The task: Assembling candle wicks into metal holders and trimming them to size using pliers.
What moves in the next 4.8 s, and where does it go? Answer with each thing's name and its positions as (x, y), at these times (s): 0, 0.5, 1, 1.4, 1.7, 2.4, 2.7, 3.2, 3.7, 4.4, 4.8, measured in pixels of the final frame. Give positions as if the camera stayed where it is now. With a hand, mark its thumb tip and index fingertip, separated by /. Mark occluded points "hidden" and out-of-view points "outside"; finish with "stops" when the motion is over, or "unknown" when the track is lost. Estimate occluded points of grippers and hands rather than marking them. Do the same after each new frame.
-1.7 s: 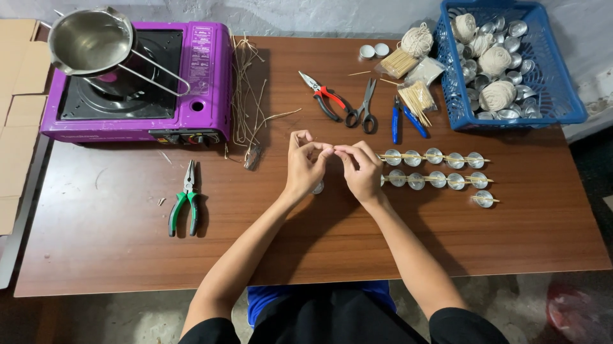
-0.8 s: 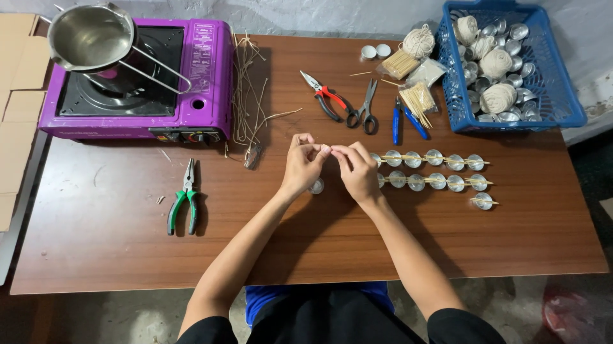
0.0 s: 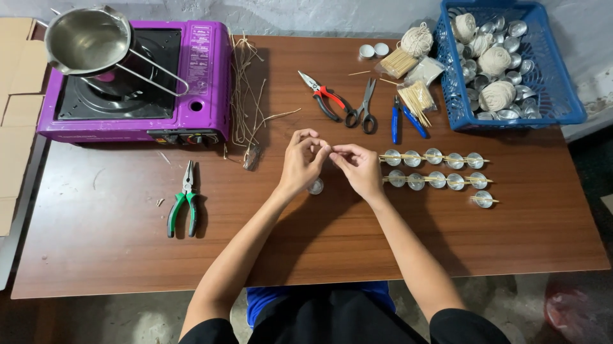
black-handled scissors: (364, 108) (364, 108) (366, 103) (371, 100) (365, 105) (329, 119) (315, 120) (313, 133) (369, 103) stops
long waxed wick string: (267, 118) (267, 118) (292, 110) (295, 99) (294, 97) (251, 124) (252, 130) (253, 140) (255, 136) (269, 116) (269, 116)
left hand: (329, 148)/(327, 147) (318, 147)/(312, 146) (290, 115)/(283, 109) (294, 101)/(291, 100) (294, 98)/(292, 97) (304, 96)/(299, 97) (309, 104)/(301, 104) (310, 113)/(304, 112) (308, 111)/(305, 106) (316, 111)/(315, 106) (309, 116)/(310, 111)
right hand: (329, 155)/(332, 149) (332, 156)/(328, 147) (356, 125)/(361, 123) (355, 113)/(367, 118) (364, 120)/(374, 118) (335, 125)/(326, 135) (309, 129)/(316, 140) (308, 144)/(311, 154) (368, 125)/(377, 121) (354, 123)/(354, 121) (327, 159)/(331, 153)

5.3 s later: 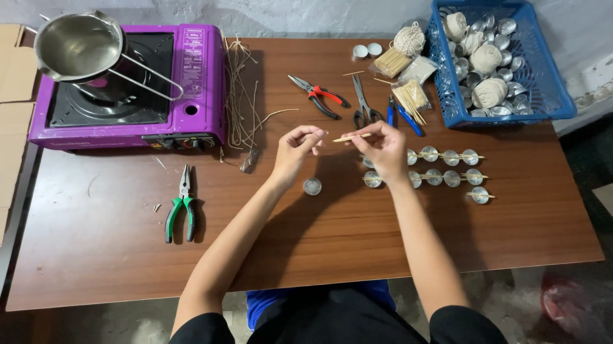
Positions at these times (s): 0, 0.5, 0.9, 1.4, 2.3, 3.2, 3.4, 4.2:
small wooden wick-holder stick: (351, 138) (341, 141) (340, 143) (338, 144) (332, 149) stops
short piece of wick: (324, 134) (323, 137) (324, 139) (325, 139) (325, 147) hidden hidden hidden
left hand: (323, 133)/(322, 129) (323, 138)/(321, 134) (326, 139)/(322, 135) (319, 139)/(321, 134) (324, 147)/(326, 140) (325, 148)/(328, 149) (327, 150)/(329, 153) (330, 156)/(329, 157)
right hand: (348, 138)/(353, 133) (344, 142)/(350, 145) (343, 144)/(349, 148) (341, 146)/(347, 150) (337, 150)/(342, 152) (334, 152)/(339, 153) (333, 152)/(338, 153) (332, 157)/(335, 156)

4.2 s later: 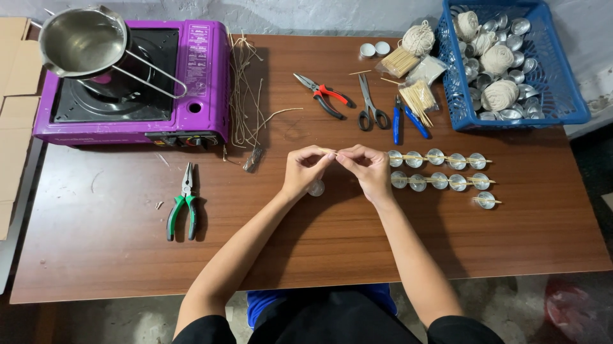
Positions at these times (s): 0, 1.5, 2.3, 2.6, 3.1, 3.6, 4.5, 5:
small wooden wick-holder stick: (336, 153) (332, 153) (328, 155) (324, 165) (316, 182) stops
short piece of wick: hidden hidden (327, 152) (323, 164) (316, 183) stops
left hand: (334, 156)/(333, 157) (331, 150)/(329, 147) (325, 151)/(323, 147) (316, 167)/(314, 161) (306, 187)/(306, 180) (307, 192)/(305, 184) (306, 191)/(305, 180) (304, 195)/(305, 176)
right hand: (336, 157)/(339, 156) (334, 158)/(332, 150) (333, 159)/(332, 147) (333, 165)/(329, 160) (323, 185)/(323, 184) (326, 188)/(324, 188) (326, 187)/(326, 181) (318, 198)/(317, 174)

